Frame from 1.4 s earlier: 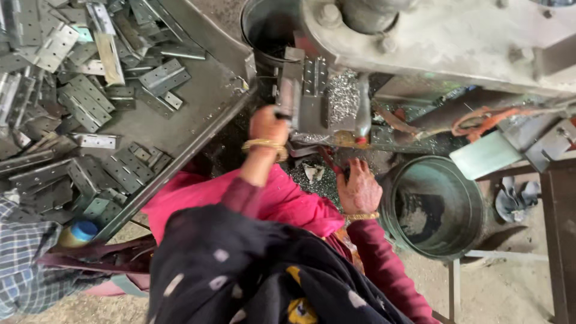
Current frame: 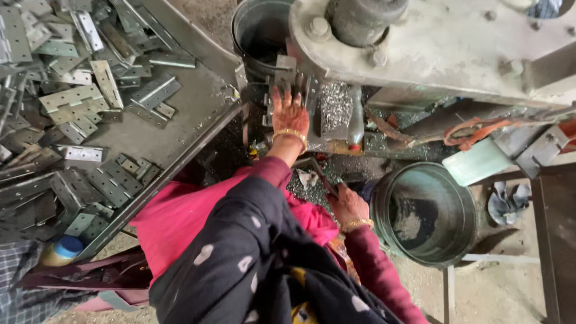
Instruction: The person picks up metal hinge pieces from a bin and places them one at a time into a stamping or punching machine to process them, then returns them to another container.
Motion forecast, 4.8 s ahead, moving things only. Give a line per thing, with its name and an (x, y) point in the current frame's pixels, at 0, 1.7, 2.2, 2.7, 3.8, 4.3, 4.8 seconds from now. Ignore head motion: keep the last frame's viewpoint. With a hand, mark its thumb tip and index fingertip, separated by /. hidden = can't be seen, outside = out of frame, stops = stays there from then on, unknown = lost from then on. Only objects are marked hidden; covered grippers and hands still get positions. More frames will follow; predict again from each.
steel hinge: (301, 90) (300, 105) (298, 101) (300, 96) (304, 82) stops
steel hinge: (156, 91) (156, 91) (156, 91) (156, 91) (152, 87) (161, 109) (294, 124)
bent metal lever handle: (320, 175) (320, 174) (313, 177) (314, 176) (317, 177) (313, 171) (321, 187)
left hand: (301, 113)/(298, 106) (303, 129)/(300, 125) (292, 115)/(293, 114) (305, 123)/(304, 112) (178, 97)/(166, 83) (166, 113)/(153, 97) (301, 143)/(297, 136)
right hand: (326, 202)/(337, 198) (327, 194)/(338, 189) (319, 200)/(328, 194) (321, 200)/(331, 196) (324, 204)/(333, 199) (320, 199)/(332, 189) (323, 200)/(334, 186)

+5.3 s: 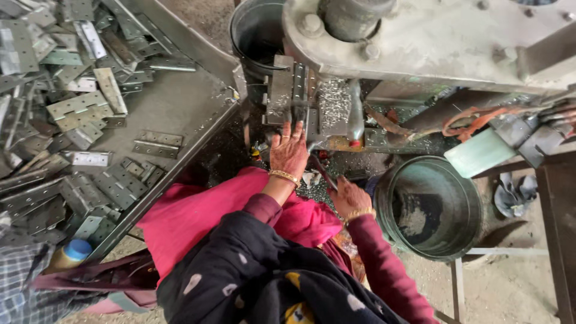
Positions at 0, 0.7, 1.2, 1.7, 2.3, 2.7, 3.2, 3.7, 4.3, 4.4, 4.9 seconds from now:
steel hinge: (299, 117) (291, 110) (292, 102) (294, 94) (304, 129) (297, 112) (297, 105) (296, 98) (293, 98) (293, 93) (293, 85)
bent metal lever handle: (322, 171) (317, 171) (310, 177) (312, 172) (318, 171) (318, 174) (313, 173) (313, 175) (313, 173) (310, 175) (310, 177)
left hand: (304, 146)/(303, 129) (293, 128)/(292, 117) (292, 123)/(292, 115) (292, 115)/(293, 103) (299, 148)/(295, 135) (303, 126)/(297, 116) (297, 121)/(293, 112) (298, 120)/(297, 110) (293, 119)/(290, 116) (294, 116)/(291, 111) (298, 117)/(297, 107)
right hand: (329, 191)/(339, 185) (322, 193)/(331, 189) (321, 205)/(329, 198) (322, 201)/(331, 196) (324, 188)/(335, 175) (321, 191)/(332, 180) (320, 198)/(330, 194) (318, 195)/(328, 194) (320, 199)/(328, 198) stops

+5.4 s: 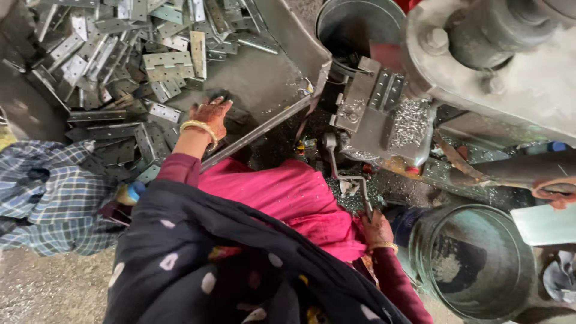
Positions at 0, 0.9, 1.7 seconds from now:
steel hinge: (216, 101) (297, 57) (339, 55)
left hand: (221, 122)/(228, 100) (285, 75)/(281, 60) (319, 74)/(336, 58)

